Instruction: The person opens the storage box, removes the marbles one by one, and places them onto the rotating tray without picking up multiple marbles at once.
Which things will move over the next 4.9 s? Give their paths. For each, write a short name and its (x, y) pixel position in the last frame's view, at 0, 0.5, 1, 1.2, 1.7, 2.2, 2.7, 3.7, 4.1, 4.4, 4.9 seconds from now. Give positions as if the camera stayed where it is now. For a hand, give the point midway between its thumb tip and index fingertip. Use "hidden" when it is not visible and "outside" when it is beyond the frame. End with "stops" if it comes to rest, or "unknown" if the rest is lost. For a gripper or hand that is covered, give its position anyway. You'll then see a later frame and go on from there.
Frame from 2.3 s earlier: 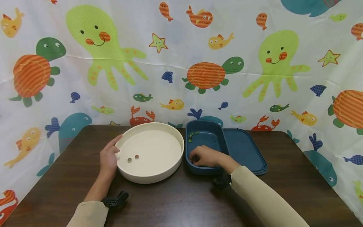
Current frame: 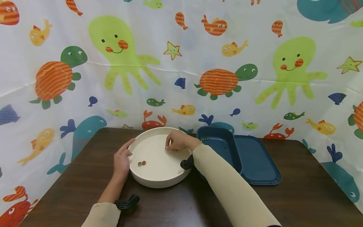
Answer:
pale green glass marble: (166, 149) (167, 149) (142, 169) stops
yellow-green glass marble: (200, 146) (200, 146) (200, 146) (200, 146) (200, 146) (201, 147) (203, 136) (166, 145) (164, 150) (158, 154) (158, 154)
right hand: (157, 148) (159, 146) (181, 133) (190, 136) (191, 144) (191, 146) (192, 137) (157, 146) (155, 150) (155, 146) (177, 128)

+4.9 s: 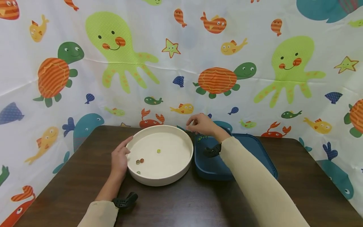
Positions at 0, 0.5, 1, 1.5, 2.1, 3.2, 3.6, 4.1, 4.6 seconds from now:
brownish glass marble: hidden (199, 139) (200, 141) (199, 141) (200, 144) (182, 137) (164, 143) (161, 149) (160, 149)
right hand: (176, 127) (189, 135) (188, 140) (188, 140) (188, 143) (170, 137) (154, 142) (152, 147) (152, 147)

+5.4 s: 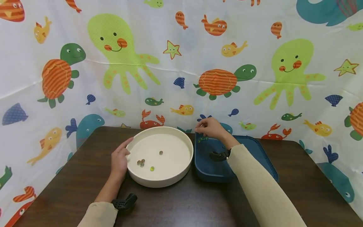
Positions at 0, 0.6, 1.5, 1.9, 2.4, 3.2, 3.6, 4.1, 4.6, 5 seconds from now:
yellow-green glass marble: (199, 141) (199, 141) (198, 143) (199, 142) (199, 138) (162, 157) (162, 163) stops
right hand: (183, 130) (187, 139) (187, 142) (188, 142) (187, 138) (152, 158) (152, 162) (153, 157) (180, 146) (202, 141)

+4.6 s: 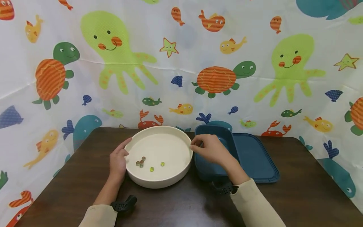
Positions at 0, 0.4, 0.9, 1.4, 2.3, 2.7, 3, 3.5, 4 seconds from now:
blue-gray glass marble: hidden hidden hidden hidden (209, 138) (210, 138) (204, 134) (184, 133) (171, 143)
right hand: (179, 147) (201, 140) (201, 141) (199, 137) (198, 139) (198, 137) (192, 133) (173, 134) (160, 143)

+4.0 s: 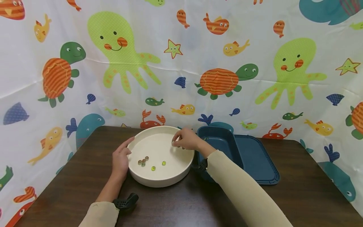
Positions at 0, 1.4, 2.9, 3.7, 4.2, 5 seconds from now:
green glass marble: (201, 146) (201, 146) (201, 140) (171, 146) (166, 155) (161, 155)
right hand: (162, 143) (176, 133) (190, 140) (161, 145) (156, 154) (180, 131)

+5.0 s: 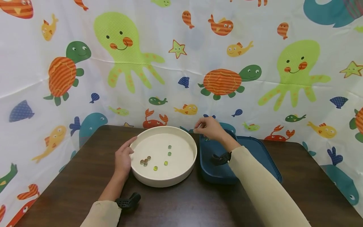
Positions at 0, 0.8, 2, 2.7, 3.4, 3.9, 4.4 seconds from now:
green glass marble: hidden (209, 139) (187, 134) (170, 151) (166, 157) stops
right hand: (183, 131) (198, 138) (176, 135) (159, 149) (170, 135) (195, 133) (193, 141)

